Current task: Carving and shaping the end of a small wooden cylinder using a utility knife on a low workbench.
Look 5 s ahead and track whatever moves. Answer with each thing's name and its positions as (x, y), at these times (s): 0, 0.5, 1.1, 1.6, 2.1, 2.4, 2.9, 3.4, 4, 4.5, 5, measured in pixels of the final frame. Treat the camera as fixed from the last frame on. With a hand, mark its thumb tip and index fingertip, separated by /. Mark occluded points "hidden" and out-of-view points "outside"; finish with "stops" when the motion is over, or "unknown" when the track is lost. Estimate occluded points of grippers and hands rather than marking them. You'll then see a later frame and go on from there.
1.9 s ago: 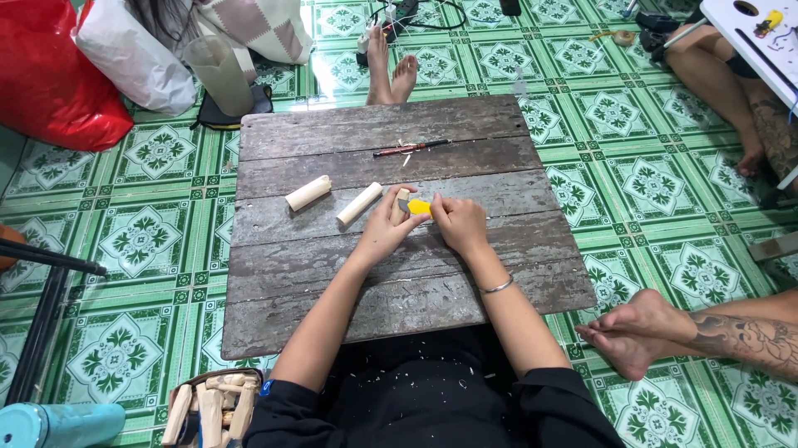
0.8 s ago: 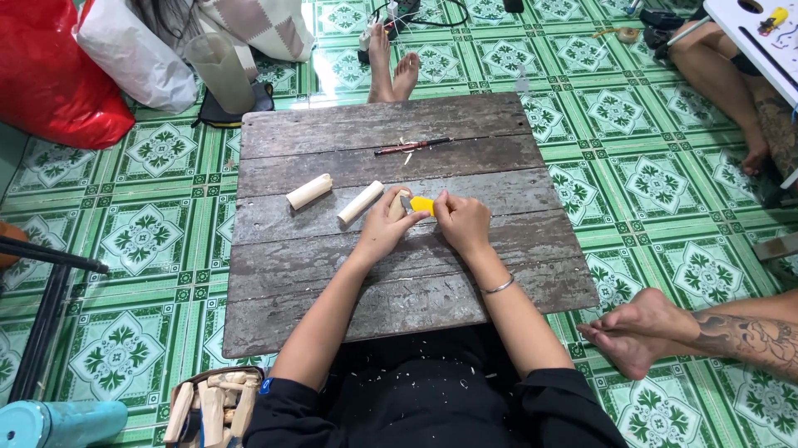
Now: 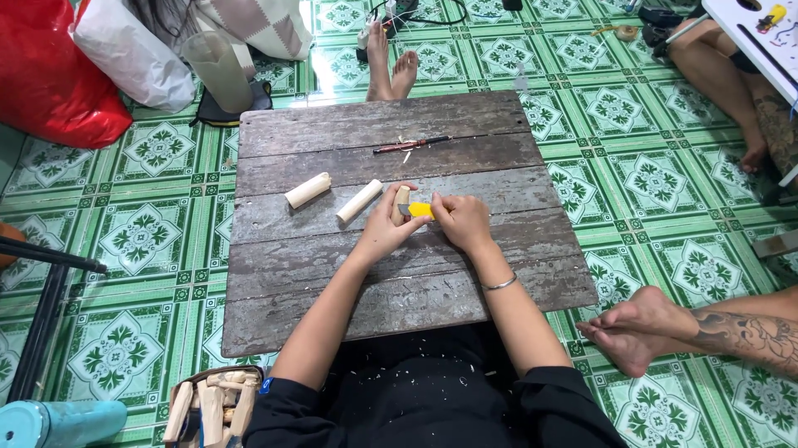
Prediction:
yellow utility knife: (425, 210) (425, 209) (426, 209) (427, 209) (428, 210) (427, 207) (432, 197) (428, 207) (429, 208) (445, 193) (431, 210)
left hand: (431, 221)/(418, 190) (430, 220)/(415, 198) (431, 219)/(416, 196) (432, 219)/(418, 185) (434, 222)/(421, 192) (432, 220)/(418, 192) (432, 216)/(418, 204) (432, 217)/(416, 201) (431, 217)/(415, 201) (427, 215)/(408, 194) (415, 206)/(412, 185)
right hand: (436, 191)/(448, 224) (441, 193)/(448, 225) (440, 193)/(447, 221) (441, 191)/(448, 223) (440, 192)/(450, 224) (440, 190)/(450, 225) (445, 185)/(449, 218) (442, 191)/(450, 224) (444, 192)/(450, 224) (462, 183)/(459, 214) (446, 192)/(455, 226)

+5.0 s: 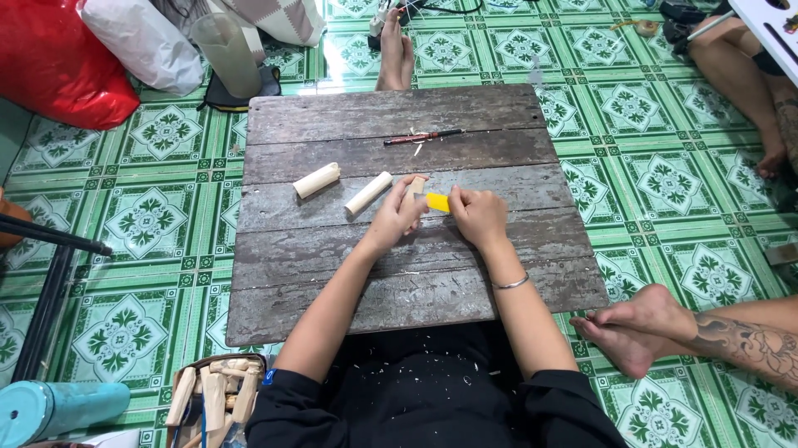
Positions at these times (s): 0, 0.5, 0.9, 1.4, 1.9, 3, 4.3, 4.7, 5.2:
left hand: (426, 199)/(424, 176) (442, 213)/(429, 188) (442, 206)/(427, 186) (441, 208)/(429, 188) (444, 209)/(431, 188) (439, 215)/(427, 186) (441, 211)/(427, 182) (435, 197)/(422, 183) (442, 214)/(428, 187)

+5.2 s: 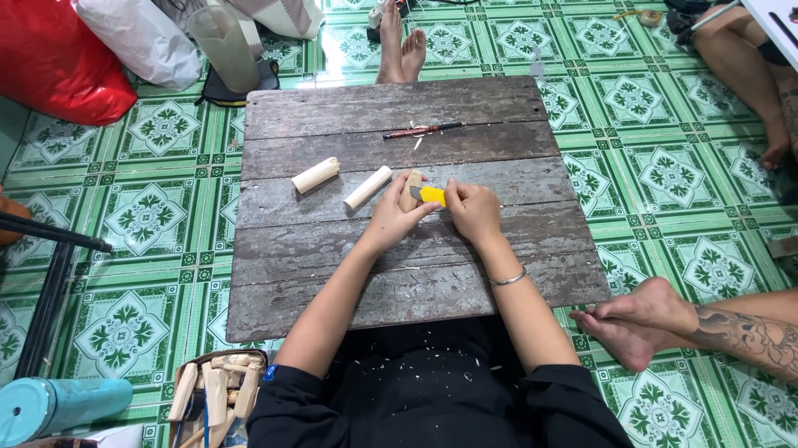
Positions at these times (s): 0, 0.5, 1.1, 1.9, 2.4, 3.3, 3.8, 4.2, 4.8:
yellow utility knife: (436, 195) (450, 205) (455, 216) (453, 204) stops
left hand: (440, 207)/(425, 180) (438, 214)/(427, 191) (438, 222)/(432, 197) (435, 212)/(431, 187) stops
right hand: (451, 180)/(458, 212) (620, 352)/(603, 360) (563, 419)/(572, 401) (543, 390)/(571, 386) (550, 395)/(571, 386) (561, 406)/(571, 386) (542, 384)/(573, 387) (562, 395)/(571, 386) (542, 394)/(574, 387)

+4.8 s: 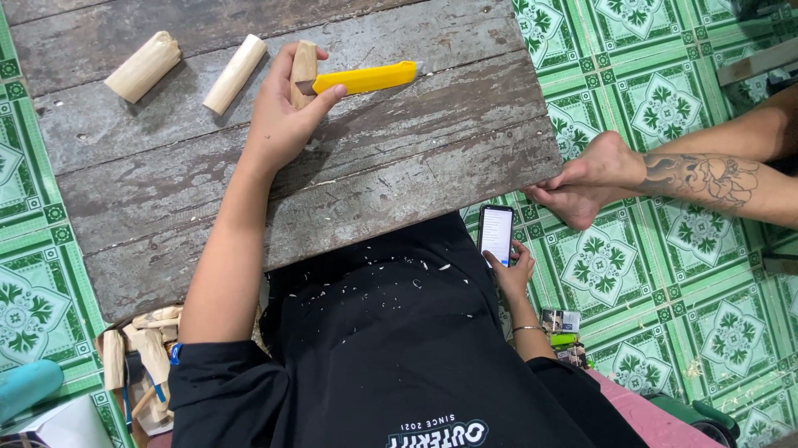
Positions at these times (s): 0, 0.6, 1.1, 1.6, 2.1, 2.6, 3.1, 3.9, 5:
right hand: (486, 255)/(515, 243) (502, 263)/(513, 243) (503, 263)/(514, 243) (507, 261)/(514, 243) (499, 256)/(515, 243) (487, 254)/(515, 243) (512, 261)/(513, 244) (502, 262)/(511, 244) (498, 257)/(510, 245)

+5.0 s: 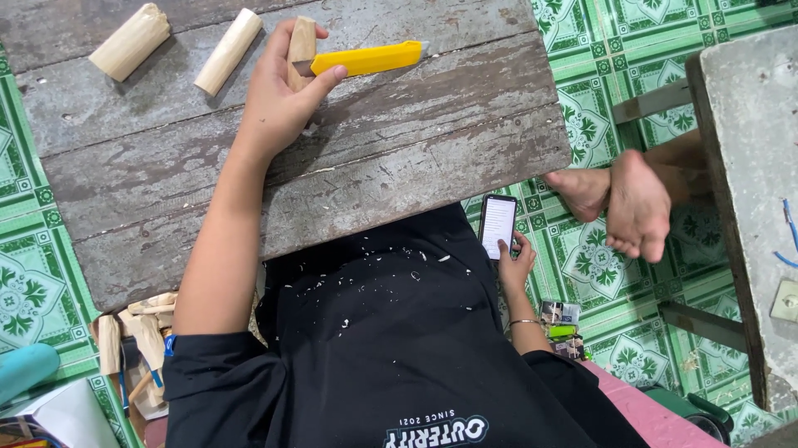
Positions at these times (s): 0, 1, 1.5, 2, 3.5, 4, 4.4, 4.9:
right hand: (502, 245)/(514, 234) (509, 245)/(515, 233) (493, 226)/(506, 204) (492, 229)/(507, 207) (525, 229)/(530, 236) (520, 223)/(526, 238) stops

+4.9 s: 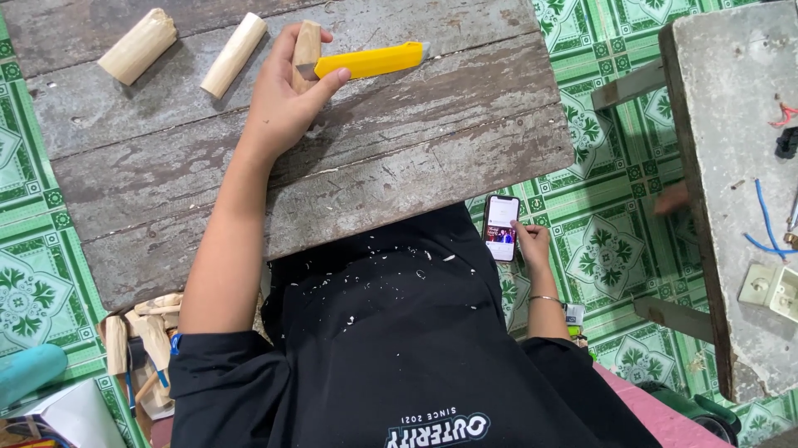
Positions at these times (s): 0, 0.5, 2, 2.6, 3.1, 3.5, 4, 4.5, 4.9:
yellow utility knife: (367, 62) (365, 63) (360, 58) (342, 63) (356, 74) (361, 66) (362, 76) (367, 53) (360, 81)
left hand: (344, 78)/(330, 39) (342, 81)/(328, 41) (339, 73)/(323, 32) (338, 68)/(313, 8) (349, 85)/(328, 17) (351, 76)/(330, 20) (355, 87)/(335, 21) (353, 72)/(332, 24) (355, 98)/(325, 3)
right hand: (516, 223)/(526, 230) (522, 214)/(525, 231) (600, 205)/(599, 195) (351, 84)/(336, 34) (361, 96)/(339, 44) (365, 92)/(349, 41) (367, 98)/(353, 51) (365, 77)/(361, 27) (359, 100)/(348, 62)

